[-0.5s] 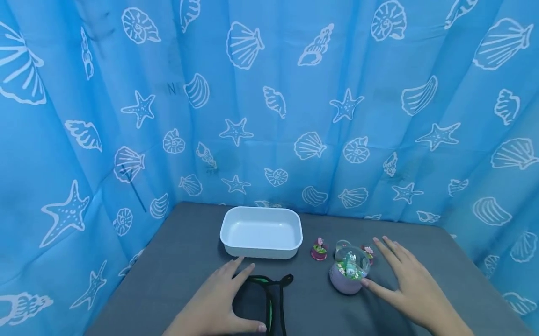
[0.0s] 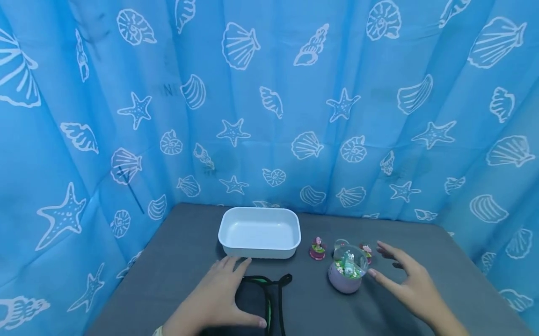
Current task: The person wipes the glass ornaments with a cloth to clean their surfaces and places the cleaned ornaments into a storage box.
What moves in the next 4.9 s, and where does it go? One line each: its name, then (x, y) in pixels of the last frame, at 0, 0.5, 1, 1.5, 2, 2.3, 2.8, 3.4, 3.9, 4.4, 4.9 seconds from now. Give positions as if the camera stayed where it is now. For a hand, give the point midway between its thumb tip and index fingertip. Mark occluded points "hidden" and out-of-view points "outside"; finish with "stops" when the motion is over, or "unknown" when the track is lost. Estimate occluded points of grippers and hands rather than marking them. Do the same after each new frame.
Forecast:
left hand: (264, 286) (271, 301) (273, 310) stops
right hand: (377, 254) (376, 256) (369, 265) (366, 264) (361, 270) (358, 271) (353, 272) (353, 272) (350, 270) (348, 272) (345, 272)

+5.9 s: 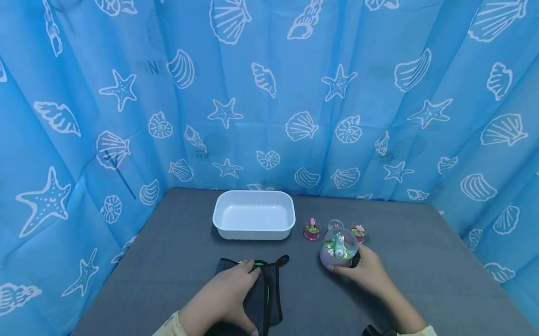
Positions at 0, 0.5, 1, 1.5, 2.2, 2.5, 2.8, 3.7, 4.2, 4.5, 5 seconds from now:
large snow globe with pink base: (339, 251) (338, 252) (330, 252) (327, 252) (309, 267) (304, 263) (301, 246) (304, 221) (306, 224) (306, 226) (300, 225)
dark gray and green cloth: (248, 293) (248, 293) (250, 290) (254, 286) (266, 265) (268, 262) (268, 244) (265, 227) (267, 228) (267, 228) (264, 223)
left hand: (266, 297) (265, 302) (263, 302) (262, 291) (280, 264) (282, 262) (283, 246) (287, 230) (288, 233) (288, 233) (286, 227)
right hand: (339, 254) (339, 255) (336, 261) (331, 254) (314, 268) (306, 267) (304, 249) (313, 224) (325, 217) (325, 215) (318, 217)

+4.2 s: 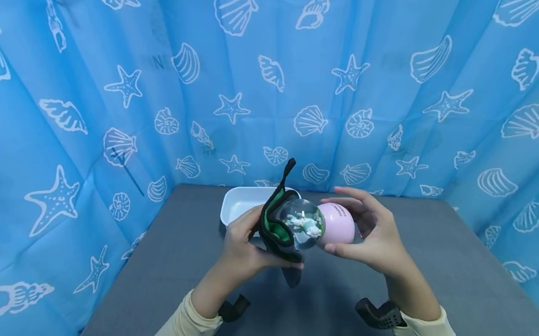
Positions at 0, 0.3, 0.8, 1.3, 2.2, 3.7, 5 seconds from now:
large snow globe with pink base: (317, 224) (317, 226) (310, 225) (304, 221) (302, 221) (306, 229) (304, 230)
dark gray and green cloth: (276, 229) (277, 228) (273, 223) (265, 221) (261, 220) (270, 227) (268, 233)
left hand: (298, 234) (299, 234) (296, 227) (289, 223) (286, 224) (293, 229) (290, 230)
right hand: (337, 217) (336, 215) (329, 217) (325, 223) (327, 227) stops

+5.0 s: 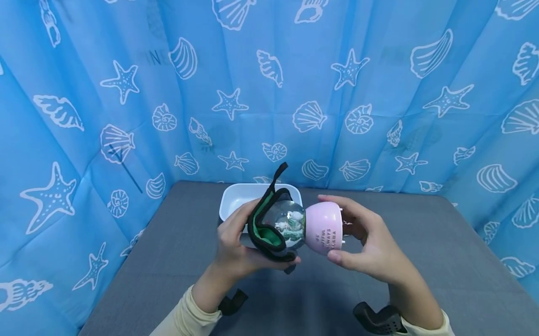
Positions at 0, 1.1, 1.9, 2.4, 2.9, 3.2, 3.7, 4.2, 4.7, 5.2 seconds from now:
dark gray and green cloth: (266, 231) (262, 232) (264, 233) (268, 237) (267, 238) (263, 239) (254, 235) (256, 236) stops
left hand: (289, 227) (288, 231) (288, 231) (287, 231) (284, 232) (279, 231) (273, 228) stops
right hand: (327, 223) (330, 232) (327, 228) (326, 225) (326, 223) (328, 225) (329, 229) (326, 235) (325, 238) (323, 243)

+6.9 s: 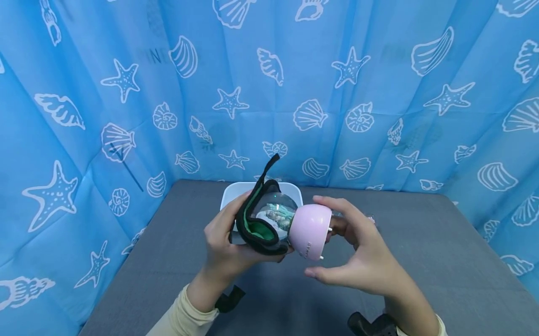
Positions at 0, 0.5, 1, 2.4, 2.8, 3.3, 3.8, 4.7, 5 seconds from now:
dark gray and green cloth: (257, 227) (261, 225) (263, 225) (267, 225) (268, 222) (268, 222) (265, 220) (268, 225) (268, 225)
left hand: (276, 219) (281, 220) (283, 221) (287, 219) stops
right hand: (317, 233) (317, 237) (320, 236) (318, 221) (317, 212) (318, 212) (318, 222) (317, 227) (318, 229)

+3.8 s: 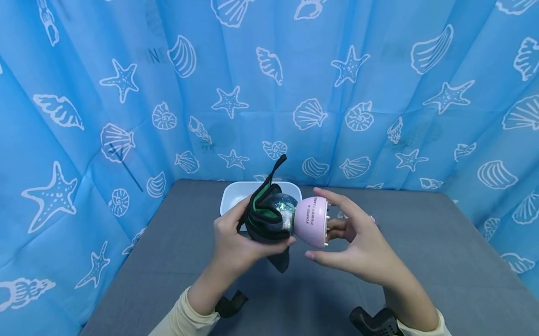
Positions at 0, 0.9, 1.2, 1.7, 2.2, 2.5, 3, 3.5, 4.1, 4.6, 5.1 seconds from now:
large snow globe with pink base: (294, 219) (297, 224) (297, 224) (294, 223) (298, 224) (300, 226) (295, 223) (299, 228) (299, 229) (299, 225) (302, 221)
right hand: (317, 222) (316, 227) (317, 228) (317, 224) (319, 219) (319, 220) (319, 226) (323, 232) (323, 234) (322, 228) (320, 218)

